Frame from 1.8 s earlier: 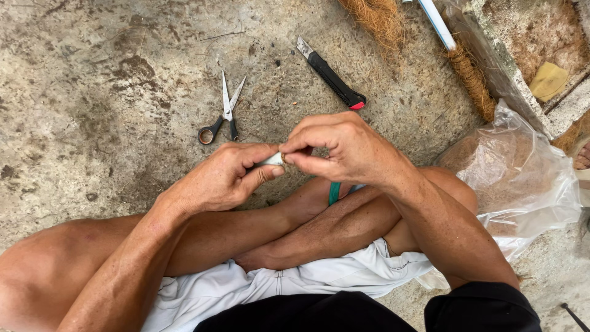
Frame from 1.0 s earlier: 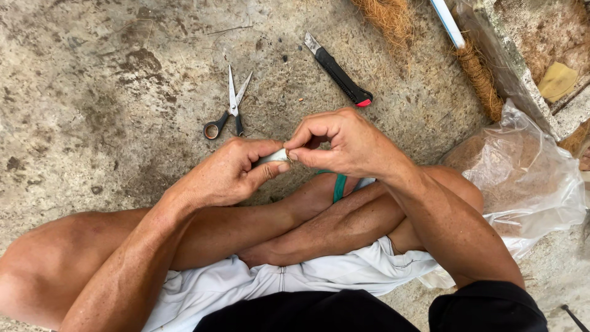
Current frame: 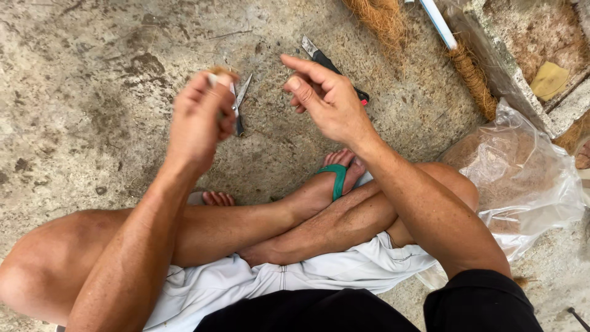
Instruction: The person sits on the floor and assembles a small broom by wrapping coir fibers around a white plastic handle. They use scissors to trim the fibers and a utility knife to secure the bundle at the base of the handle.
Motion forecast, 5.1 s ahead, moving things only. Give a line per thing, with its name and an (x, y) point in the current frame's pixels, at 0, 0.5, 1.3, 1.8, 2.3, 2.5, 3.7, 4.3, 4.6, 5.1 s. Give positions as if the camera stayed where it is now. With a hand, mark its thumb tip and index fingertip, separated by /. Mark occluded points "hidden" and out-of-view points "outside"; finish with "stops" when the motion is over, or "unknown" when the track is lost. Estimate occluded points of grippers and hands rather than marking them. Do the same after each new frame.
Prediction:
short white plastic tube: (218, 97) (197, 104) (224, 127) (262, 114) (257, 123) (262, 121) (277, 125) (284, 128) (273, 118) (275, 130)
black-handled scissors: (236, 108) (236, 108) (284, 100) (341, 86) (322, 104) (345, 98) (329, 118) (328, 113) (364, 92) (325, 116)
small tuft of coir fiber: (219, 71) (186, 65) (234, 92) (271, 108) (268, 111) (277, 109) (286, 117) (294, 119) (282, 111) (286, 124)
left hand: (225, 82)/(237, 83) (181, 68)/(200, 78) (222, 104)/(248, 103) (269, 125)/(277, 116) (285, 126)/(279, 125) (278, 126)/(282, 117) (288, 132)/(290, 113) (282, 140)/(291, 111) (272, 131)/(284, 104) (279, 138)/(276, 132)
right hand: (293, 86)/(285, 61) (236, 122)/(249, 121) (282, 98)/(281, 89) (335, 96)/(335, 82) (307, 117)/(305, 103) (325, 108)/(325, 98) (315, 123)/(318, 122) (313, 117)/(317, 124) (345, 92)/(332, 87) (290, 128)/(285, 115)

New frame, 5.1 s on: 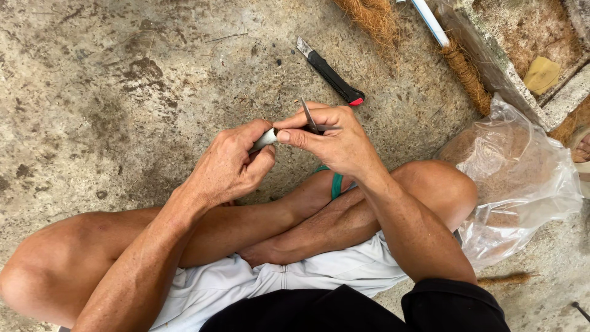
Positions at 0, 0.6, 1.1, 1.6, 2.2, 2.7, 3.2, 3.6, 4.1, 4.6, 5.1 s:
short white plastic tube: (265, 139) (268, 138) (269, 138) (264, 143) (270, 148) (247, 149) (249, 151) hidden hidden hidden hidden
black-handled scissors: (314, 128) (314, 128) (327, 116) (317, 129) (317, 126) (338, 126) (315, 130) (310, 141) (306, 142) (299, 143) (303, 136)
small tuft of coir fiber: (277, 133) (280, 131) (286, 126) (284, 132) (272, 126) (263, 120) (265, 124) (270, 134) stops
left hand: (269, 148)/(267, 142) (271, 148)/(271, 140) (286, 144)/(282, 130) (282, 151)/(275, 142) (285, 150)/(272, 158) (254, 123)/(261, 147) (256, 125)/(266, 145) (261, 138)/(258, 160) (256, 136)/(258, 154) (257, 136)/(258, 150) (266, 133)/(265, 141)
right hand: (281, 138)/(275, 125) (284, 128)/(288, 125) (301, 113)/(304, 114) (284, 143)/(278, 122) (287, 137)/(288, 136) (317, 136)/(306, 128) (301, 133)/(287, 123) (293, 152)/(282, 138) (287, 149)/(279, 138) (282, 148)/(273, 137) (287, 142)/(278, 132)

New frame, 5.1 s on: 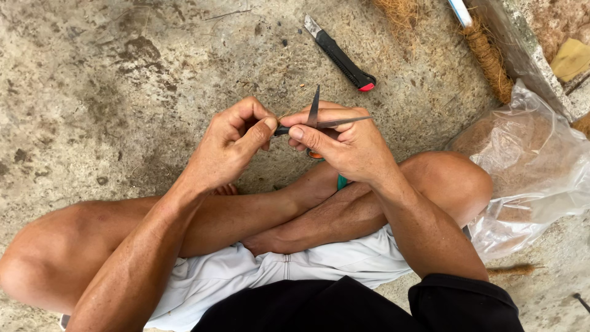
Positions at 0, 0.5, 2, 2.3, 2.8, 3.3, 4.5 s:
short white plastic tube: hidden (248, 132) hidden (267, 141) (279, 145) (280, 139) (252, 124)
black-handled scissors: (312, 125) (314, 130) (337, 120) (337, 115) (323, 129) (321, 126) (329, 117)
small tuft of coir fiber: (277, 121) (280, 119) (281, 120) (279, 118) (285, 140) (287, 133) (295, 116)
left hand: (272, 121)/(271, 130) (274, 123)/(274, 122) (269, 122)/(283, 127) (269, 118)/(279, 123) (270, 148)/(276, 136) (275, 139)/(277, 132) (281, 122)/(280, 115)
right hand: (295, 132)/(285, 121) (294, 130)/(285, 120) (319, 127)/(311, 118) (326, 114)/(309, 105) (291, 141)/(282, 126) (293, 131)/(293, 130) (291, 130)/(290, 104)

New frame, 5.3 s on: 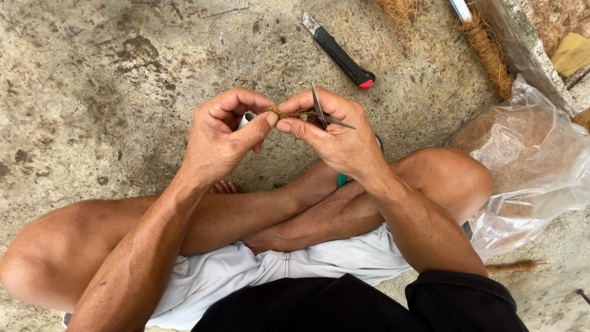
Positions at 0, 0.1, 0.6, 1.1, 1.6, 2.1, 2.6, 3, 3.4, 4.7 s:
short white plastic tube: (246, 121) (248, 121) (230, 136) (245, 125) (248, 122) (246, 120) (242, 115) (231, 111) (236, 111) (243, 118)
black-handled scissors: (323, 118) (324, 118) (345, 110) (319, 138) (321, 117) (332, 116) (319, 137) (316, 150) (304, 140) (309, 138)
small tuft of coir fiber: (279, 113) (278, 112) (258, 85) (279, 112) (287, 115) (287, 120) (277, 113) (270, 102) (265, 109) hidden
left hand: (271, 117)/(273, 108) (270, 118)/(274, 104) (241, 85)/(239, 87) (266, 106)/(265, 108) (281, 122)/(279, 99) (280, 122)/(284, 125) (273, 114)/(276, 118) (263, 103)/(262, 107) (265, 107)/(267, 111) (273, 117)/(276, 123)
right hand: (283, 127)/(283, 111) (284, 127)/(281, 109) (290, 109)/(301, 87) (277, 126)/(279, 95) (289, 122)/(283, 108) (291, 123)/(302, 111) (288, 137)/(275, 120) (276, 155)/(282, 144) (278, 127)/(267, 108) (297, 137)/(285, 107)

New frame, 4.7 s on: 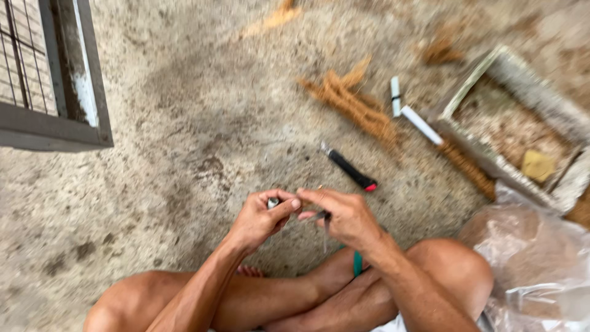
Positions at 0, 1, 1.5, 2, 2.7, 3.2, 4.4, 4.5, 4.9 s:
short white plastic tube: (273, 203) (282, 197) (277, 215) (287, 210) (284, 181) (284, 152) (274, 132) (275, 133) (267, 136)
black-handled scissors: (325, 218) (315, 210) (324, 195) (341, 195) (332, 159) (333, 155) (353, 137) (352, 138) (356, 142)
small tuft of coir fiber: hidden hidden hidden (317, 178) hidden hidden (322, 130) (321, 130) (324, 135)
left hand: (297, 201)/(299, 206) (302, 195)/(300, 206) (308, 191)/(307, 201) (310, 167)/(311, 185) (305, 139)/(304, 158) (306, 139)/(309, 158) (274, 142)/(286, 121) (274, 140)/(290, 125) (270, 136)/(278, 124)
right hand: (316, 217)/(305, 194) (303, 213)/(297, 196) (312, 197)/(312, 190) (315, 200)/(316, 173) (310, 157)/(310, 141) (309, 153)/(310, 144) (331, 136)/(330, 129) (329, 137)/(329, 130) (334, 140)/(332, 132)

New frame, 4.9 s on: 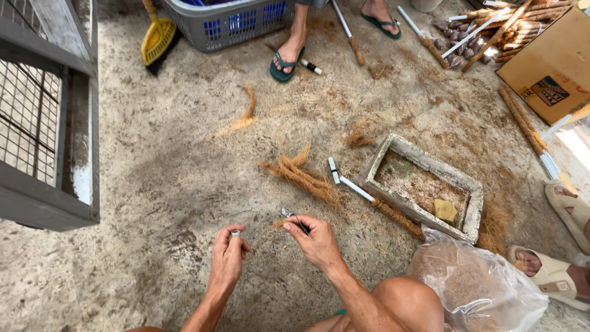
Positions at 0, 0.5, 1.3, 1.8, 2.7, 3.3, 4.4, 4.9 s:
short white plastic tube: (235, 235) (234, 259) (245, 265) (250, 255) (257, 232) (256, 232) (264, 241) (264, 243)
black-handled scissors: (302, 225) (323, 220) (326, 229) (326, 229) (321, 235) (306, 242) (296, 244) (295, 244)
small tuft of coir fiber: (278, 224) (293, 211) (293, 222) (295, 221) (288, 231) (277, 227) (270, 242) (271, 240)
left hand: (238, 234)/(243, 225) (258, 257)/(261, 240) (243, 265)/(246, 264) (243, 249)/(256, 229) (262, 237)/(264, 218) (257, 239)/(258, 221) (264, 247)/(268, 230) (265, 250)/(267, 232)
right hand: (286, 226)/(284, 221) (305, 216)/(300, 211) (305, 226)/(299, 221) (307, 225)/(300, 221) (298, 234)/(295, 227) (286, 236)/(283, 225) (278, 246)/(272, 235) (276, 244)/(271, 232)

